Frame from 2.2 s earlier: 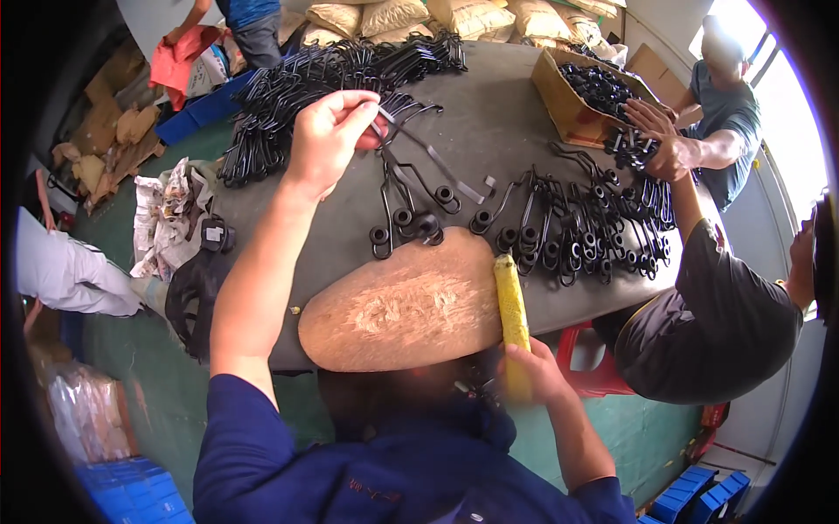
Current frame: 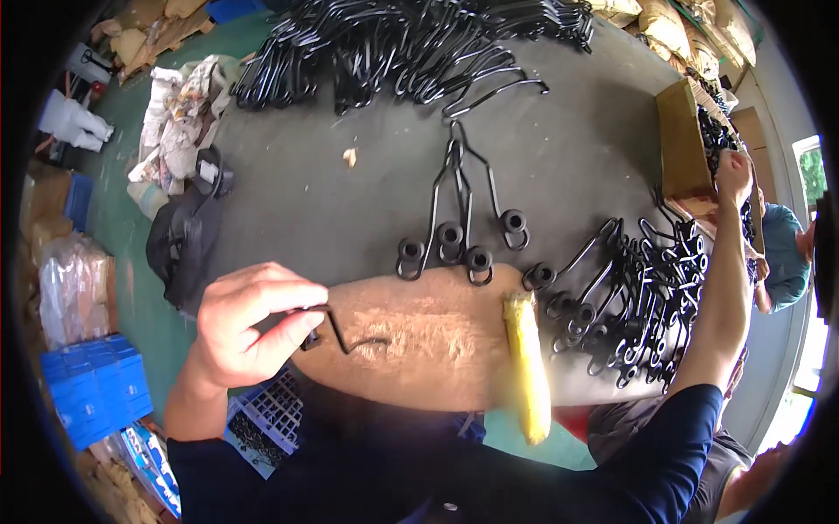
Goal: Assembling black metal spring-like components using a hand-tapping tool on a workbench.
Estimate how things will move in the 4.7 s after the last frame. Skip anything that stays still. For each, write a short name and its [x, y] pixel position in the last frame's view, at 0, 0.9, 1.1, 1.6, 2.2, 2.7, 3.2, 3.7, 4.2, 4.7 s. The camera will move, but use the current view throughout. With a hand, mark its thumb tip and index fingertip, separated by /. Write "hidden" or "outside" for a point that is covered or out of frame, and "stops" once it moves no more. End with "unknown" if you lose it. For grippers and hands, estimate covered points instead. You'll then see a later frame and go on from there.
yellow-handled hammer: [527, 367] [527, 367] [527, 367] [527, 367] [524, 352] [505, 397] [530, 497] [400, 397] [527, 380] [555, 357]
black wire spring: [337, 333] [348, 401] [371, 411] [410, 364] [376, 401] [369, 400] [372, 413] [365, 401] [303, 245] [278, 248]
small black plastic bushing: hidden [435, 337] [445, 358] [423, 369] [369, 424] [373, 422] [374, 426] hidden hidden hidden
left hand: [319, 310]/[318, 293] [344, 380]/[347, 379] [374, 401]/[381, 402] [376, 395]/[381, 393] [376, 380]/[384, 377] [373, 370]/[377, 362] [382, 382]/[383, 373] [386, 358]/[382, 347] [280, 142]/[287, 140] [455, 162]/[444, 164]
right hand: [722, 153]/[729, 156] [429, 354]/[433, 324] [441, 373]/[447, 343] [424, 377]/[425, 350] [480, 382]/[509, 339] [521, 422]/[489, 412] [426, 483]/[446, 468] [378, 455]/[394, 448] [480, 428]/[497, 416] [523, 394]/[534, 387]

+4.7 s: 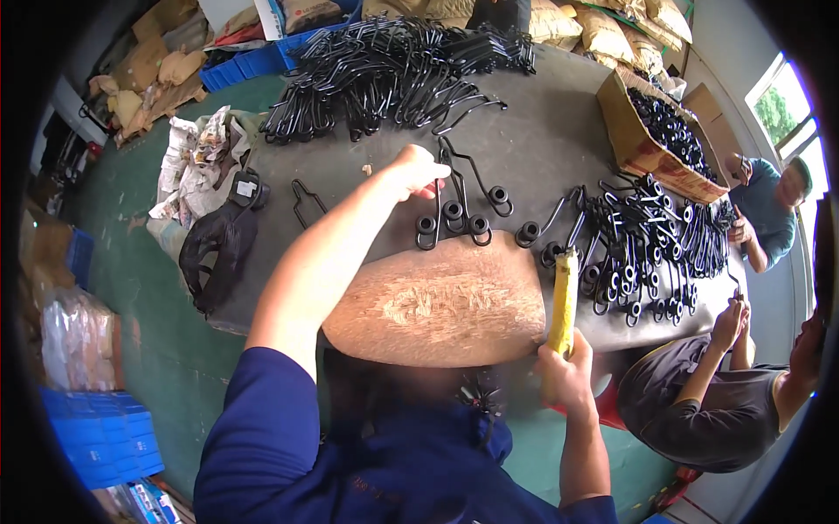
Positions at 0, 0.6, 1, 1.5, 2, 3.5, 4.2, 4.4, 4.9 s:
yellow-handled hammer: [562, 314] [563, 341] [604, 471] [489, 387] [430, 405] [577, 321] [578, 347] [577, 376] [494, 406]
black wire spring: [443, 203] [489, 283] [472, 317] [471, 333] [475, 320] [340, 221] stops
black wire spring: [475, 177] [475, 177] [475, 177] [475, 177] [475, 177] [475, 177] [480, 231] [480, 287] [488, 312]
left hand: [445, 170]/[437, 175] [501, 252]/[505, 239] [484, 290]/[486, 282] [496, 301]/[485, 295] [491, 273]/[466, 271] [363, 157]/[351, 142] [497, 191]/[485, 184] [481, 258]/[490, 260] [507, 286]/[482, 297]
right hand: [542, 348]/[551, 342] [538, 358]/[550, 349] [556, 448]/[601, 395] [494, 397]/[504, 388] [458, 420]/[468, 408] [560, 346]/[564, 339] [544, 353]/[559, 338] [542, 370]/[560, 348] [495, 396]/[511, 380]

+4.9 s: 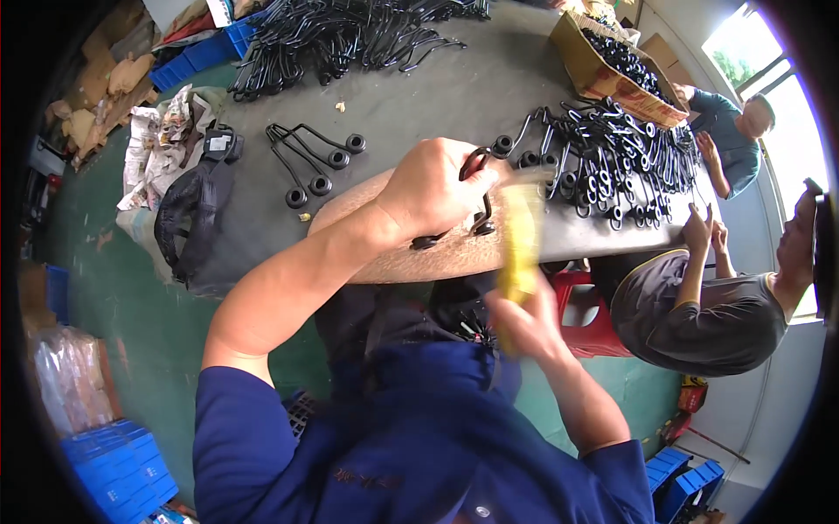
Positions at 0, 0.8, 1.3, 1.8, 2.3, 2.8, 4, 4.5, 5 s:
yellow-handled hammer: [519, 255] [496, 285] [555, 228] [563, 238] [564, 235] [574, 234] [554, 263] [559, 229] [573, 241]
black wire spring: [480, 207] [445, 194] [316, 129] [320, 131] stops
black wire spring: [526, 135] [526, 135] [526, 135] [526, 135] [519, 116] [504, 186] [411, 132] [301, 136] [317, 140]
left hand: [495, 174]/[472, 189] [462, 135]/[457, 150] [291, 97]/[296, 106] [412, 96]/[401, 76] [548, 122]/[527, 105] [518, 167]/[517, 164] [415, 87]/[419, 90] [277, 117]/[276, 124] [543, 103]/[531, 97]
right hand: [502, 298]/[515, 280] [486, 341]/[500, 321] [539, 256]/[545, 249] [547, 261]/[543, 251] [551, 251]/[541, 243] [555, 257]/[557, 240] [529, 312]/[540, 289] [542, 252]/[545, 244] [551, 255]/[549, 247]

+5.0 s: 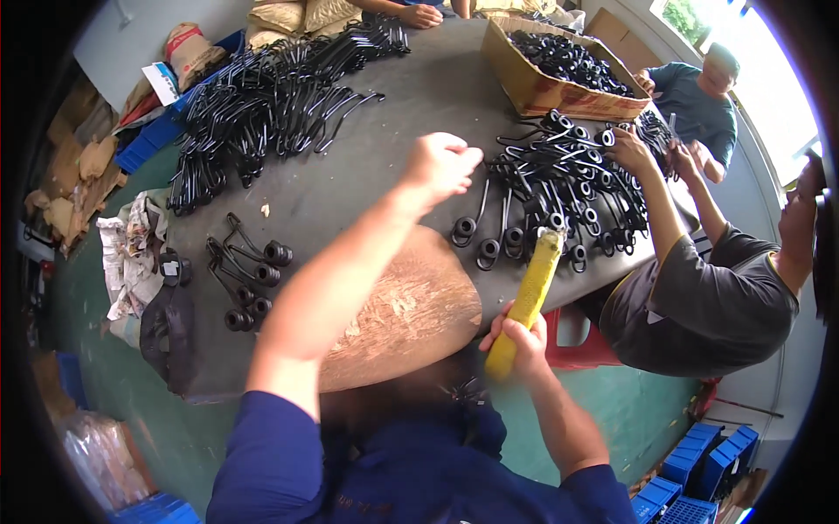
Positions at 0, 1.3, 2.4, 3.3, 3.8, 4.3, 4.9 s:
yellow-handled hammer: [527, 301] [517, 306] [510, 308] [512, 309] [519, 303] [514, 302] [522, 301]
bunch of black wire springs: [557, 155] [578, 127] [370, 178] stops
black wire spring: hidden hidden [549, 129] [487, 101] [338, 231] [349, 227] [287, 247]
black wire spring with one bare hook: hidden hidden [576, 153] [528, 128] [421, 248] [407, 253] [392, 278]
left hand: [465, 153]/[453, 147] [539, 141]/[544, 115] [336, 138]/[370, 115] [469, 98]/[470, 100] [353, 225]/[355, 231] [331, 212]/[338, 207] [273, 243]/[285, 242]
right hand: [504, 322]/[502, 312] [496, 333]/[491, 322] [492, 337]/[487, 326] [491, 337]/[487, 327] [504, 320]/[498, 311] [502, 315]/[495, 307] [510, 315]/[502, 306]

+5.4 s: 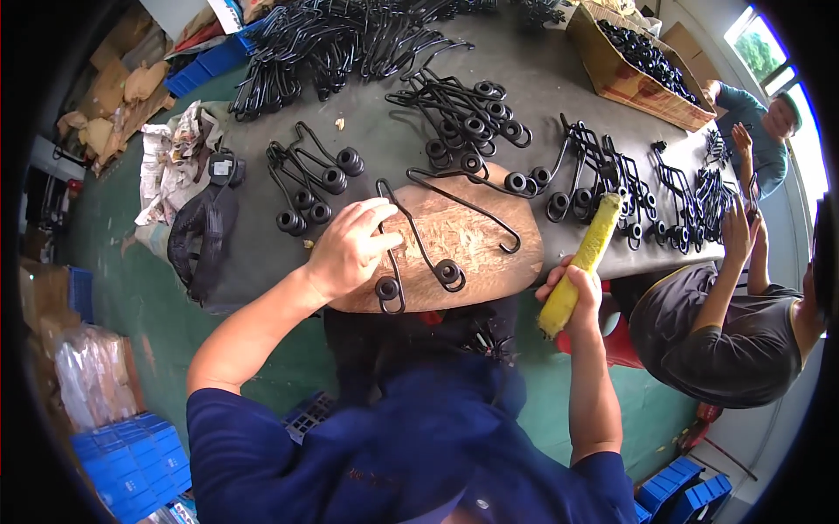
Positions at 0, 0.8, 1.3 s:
yellow-handled hammer: [581, 262] [510, 313] [508, 323]
black wire spring: [406, 246] [419, 234] [426, 269]
left hand: [380, 247]/[393, 238] [425, 238]/[370, 164] [429, 233]/[416, 228]
right hand: [572, 267]/[564, 262] [486, 343]/[495, 325] [472, 362]/[482, 345]

